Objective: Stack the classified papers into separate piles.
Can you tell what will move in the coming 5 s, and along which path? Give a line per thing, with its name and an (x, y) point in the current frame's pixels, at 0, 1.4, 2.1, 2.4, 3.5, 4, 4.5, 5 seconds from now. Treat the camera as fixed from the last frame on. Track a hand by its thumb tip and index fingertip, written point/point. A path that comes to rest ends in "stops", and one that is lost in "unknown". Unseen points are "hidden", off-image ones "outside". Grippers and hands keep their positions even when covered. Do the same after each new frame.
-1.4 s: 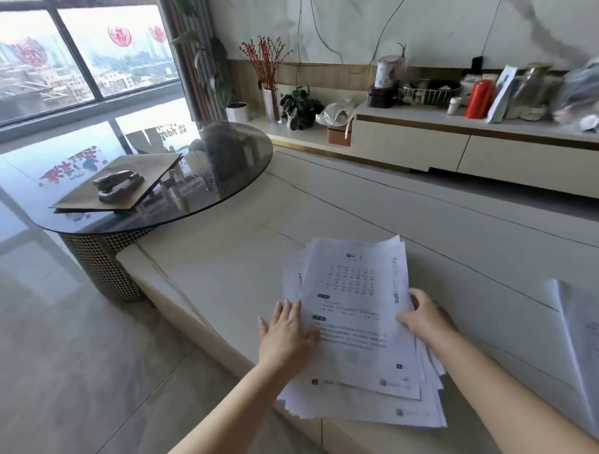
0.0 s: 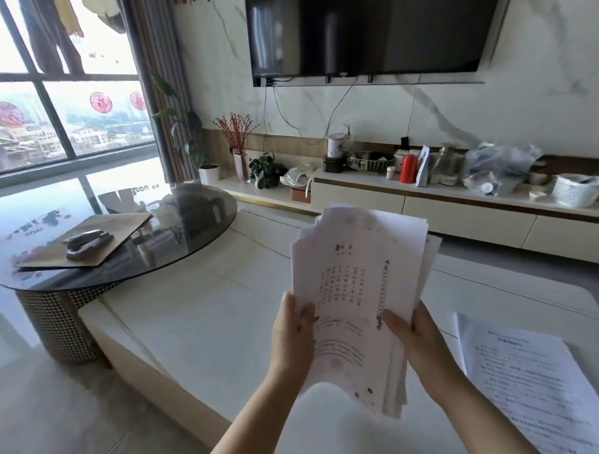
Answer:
stack of printed worksheets: (356, 309) (358, 305) (358, 308) (359, 304) (365, 308) (349, 347) (359, 377) (324, 367)
left hand: (306, 304)/(307, 308) (316, 308)/(313, 295) (324, 298)/(304, 269) (308, 291)/(305, 285) (327, 323)/(322, 309) (309, 367)/(307, 361) (305, 395)/(292, 359) (355, 355)/(360, 378)
right hand: (382, 313)/(384, 293) (389, 313)/(396, 293) (406, 270)/(387, 233) (406, 293)/(409, 279) (392, 341)/(393, 325) (404, 396)/(397, 390) (405, 428)/(399, 417) (357, 383)/(340, 380)

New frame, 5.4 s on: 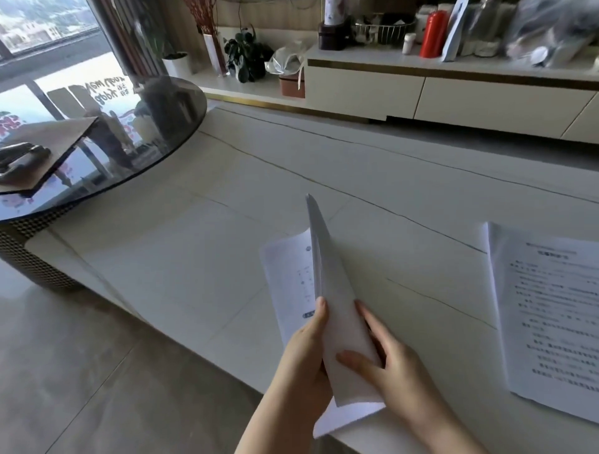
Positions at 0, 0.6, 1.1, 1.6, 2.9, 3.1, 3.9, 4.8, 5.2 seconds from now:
stack of printed worksheets: (318, 314) (315, 329) (290, 315) (299, 319) (274, 300) (273, 302) (325, 346) (284, 324) (294, 316)
printed poem worksheet: hidden (371, 300) (369, 285) (354, 286) (301, 191) (310, 194) (289, 205) stops
printed poem worksheet: hidden hidden hidden hidden hidden hidden (326, 329) (374, 260) (468, 216)
worksheet with character grid: hidden hidden hidden hidden hidden hidden hidden (278, 305) (293, 304)
left hand: (328, 301)/(355, 314) (297, 328)/(304, 315) (265, 301)/(274, 288) (284, 308)/(291, 298) (283, 325)/(269, 333) (284, 321)/(270, 331) (285, 306)/(271, 292) (239, 313)/(247, 306) (240, 314)/(248, 307)
right hand: (337, 357)/(351, 300) (411, 328)/(399, 315) (431, 315)/(425, 303) (421, 310)/(416, 297) (359, 224)/(355, 208) (362, 226)/(354, 213) (377, 333)/(375, 307) (439, 281)/(435, 280) (505, 267)/(504, 258)

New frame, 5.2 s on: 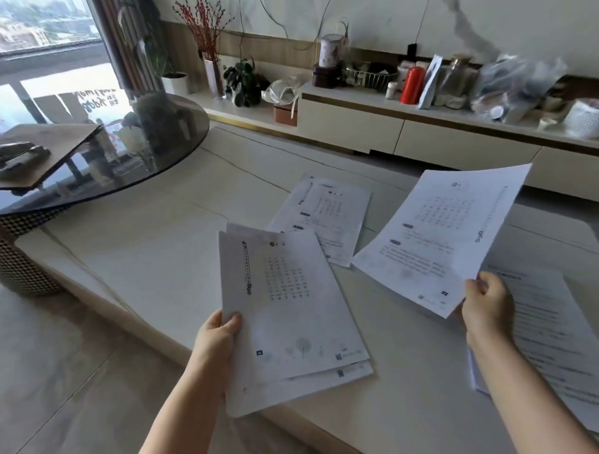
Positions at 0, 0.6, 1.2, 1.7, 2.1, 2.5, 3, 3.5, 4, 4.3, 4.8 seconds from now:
stack of printed worksheets: (290, 318) (296, 325) (270, 311) (290, 323) (285, 319) (290, 314) (304, 319) (304, 321) (235, 309) (164, 312) (151, 309)
printed poem worksheet: (326, 217) (326, 217) (326, 217) (326, 217) (326, 217) (330, 238) (337, 260) stops
printed poem worksheet: (442, 236) (391, 248) (373, 234) (359, 237) (354, 227) (371, 218) (367, 232) stops
worksheet with character grid: (290, 307) (295, 314) (270, 306) (296, 325) (290, 322) (292, 309) (305, 313) (310, 303) (326, 277) (311, 254) (257, 260)
printed poem worksheet: hidden hidden hidden hidden hidden hidden hidden hidden (232, 297) (169, 303) (155, 296)
left hand: (240, 315)/(249, 308) (245, 325)/(251, 319) (219, 311)/(226, 303) (239, 330)/(247, 325) (234, 324)/(240, 319) (236, 318)/(242, 311) (255, 323)/(260, 319) (253, 306)/(245, 309) (190, 315)/(196, 309) (93, 332)/(102, 321) (67, 333)/(88, 320)
right hand: (471, 281)/(470, 274) (424, 278)/(418, 282) (416, 254)/(412, 249) (359, 242)/(369, 242) (341, 249)/(374, 231) (377, 284)/(374, 264) (396, 288)/(406, 271) (356, 318)/(367, 334) (365, 301)/(365, 312) (338, 293)/(328, 292) (264, 319)/(263, 302)

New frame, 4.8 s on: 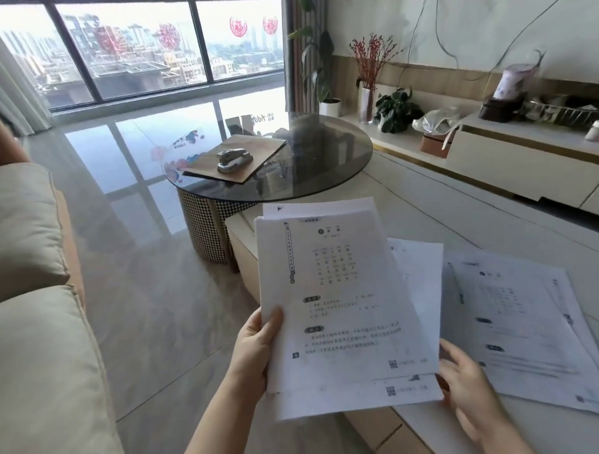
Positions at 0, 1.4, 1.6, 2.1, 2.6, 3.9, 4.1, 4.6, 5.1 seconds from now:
stack of printed worksheets: (342, 314) (308, 302) (318, 307) (382, 345) (414, 365) (416, 365) (413, 363) (405, 363) (405, 358)
worksheet with character grid: (419, 295) (403, 281) (393, 284) (298, 278) stops
printed poem worksheet: (337, 301) hidden hidden hidden (332, 282) stops
worksheet with rows of characters: hidden (307, 303) (316, 307) (384, 347) (426, 367) (425, 366) (424, 364) (428, 366) (440, 366)
left hand: (284, 311)/(291, 304) (250, 301)/(263, 295) (260, 303)/(272, 297) (324, 318)/(334, 317) (365, 364)/(371, 361) (385, 365)/(373, 365) (363, 334)/(340, 319) (357, 344)/(350, 322) (371, 328)/(380, 335)
right hand: (429, 361)/(425, 342) (433, 334)/(431, 332) (425, 349)/(420, 341) (440, 380)/(460, 378) (483, 390)/(483, 396) (474, 406)/(487, 372) (474, 405)/(482, 368) (483, 401)/(486, 392) (495, 399)/(484, 388)

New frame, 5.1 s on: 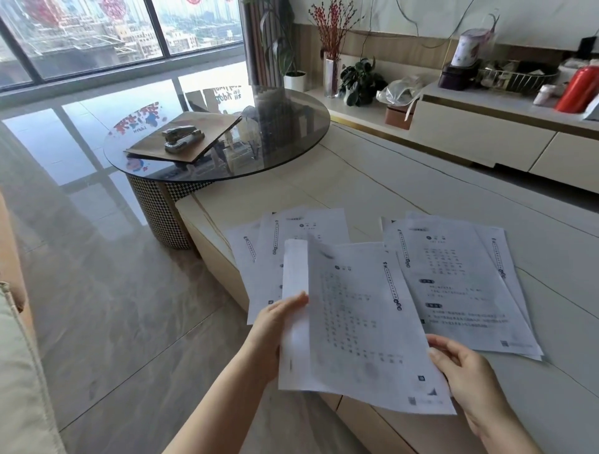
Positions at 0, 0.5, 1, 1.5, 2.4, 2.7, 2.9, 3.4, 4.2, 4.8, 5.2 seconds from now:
stack of printed worksheets: (346, 323) (348, 304) (319, 275) (336, 263) (416, 350) (418, 352) (416, 352) (381, 336) (282, 299) (234, 277) (262, 295)
worksheet with rows of characters: (370, 326) (379, 306) (461, 281) (488, 262) stops
printed poem worksheet: hidden hidden (330, 272) (351, 262) (492, 366) (496, 371) (499, 373) (499, 376) (419, 297) (428, 275) (371, 281)
worksheet with rows of characters: hidden hidden hidden hidden hidden hidden hidden hidden (284, 295) (234, 275) (264, 293)
left hand: (310, 297)/(321, 303) (314, 292)/(318, 282) (281, 285)/(244, 250) (291, 287)/(287, 271) (361, 341)/(356, 332) (359, 337)/(359, 330) (361, 338)/(357, 332) (344, 334)/(344, 326) (271, 312)/(272, 318) (214, 314)/(214, 307) (241, 329)/(241, 319)
right hand: (430, 352)/(419, 343) (426, 345)/(431, 341) (496, 341)/(484, 328) (488, 332)/(501, 331) (479, 361)/(504, 389) (486, 369)/(492, 389) (490, 369)/(497, 376) (478, 366)/(482, 371) (453, 352)/(464, 339) (476, 332)/(468, 313) (412, 325)/(407, 305)

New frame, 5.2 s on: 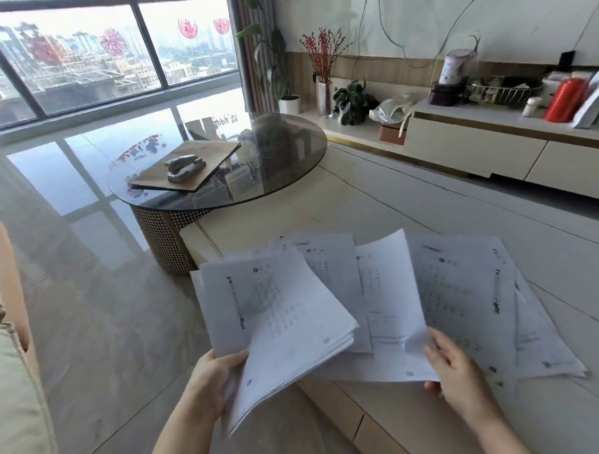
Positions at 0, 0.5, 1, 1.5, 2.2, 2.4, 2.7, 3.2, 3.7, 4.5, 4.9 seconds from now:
stack of printed worksheets: (271, 323) (293, 337) (305, 325) (295, 338) (303, 322) (275, 309) (298, 314) (334, 345) (340, 320) outside outside
printed poem worksheet: (332, 281) (332, 281) (332, 281) (332, 281) (332, 281) (332, 281) (332, 281) (417, 303) (386, 314) (354, 324) (354, 324)
printed poem worksheet: (386, 314) (380, 330) (380, 330) hidden hidden hidden hidden hidden hidden hidden hidden
worksheet with rows of characters: (273, 320) (296, 333) (308, 319) (424, 298) (494, 288) (498, 296) (439, 321) (418, 327) hidden hidden hidden
printed poem worksheet: hidden hidden hidden (295, 333) (305, 319) (277, 307) (300, 312) (336, 343) (342, 318) (585, 440) outside
left hand: (252, 360)/(251, 349) (262, 358)/(258, 347) (269, 338)/(266, 331) (261, 345)/(261, 344) (284, 357)/(280, 351) (265, 351)/(264, 349) (285, 354)/(285, 349) (305, 358)/(293, 343) (304, 328)/(291, 311) (459, 390)/(468, 408) (493, 395)/(465, 375)
right hand: (426, 347)/(419, 327) (400, 337)/(412, 324) (370, 345)/(381, 360) (494, 342)/(480, 333) (581, 363)/(562, 342) (581, 367)/(563, 345) (485, 360)/(469, 349) (425, 352)/(423, 329) (406, 337)/(413, 324) outside outside

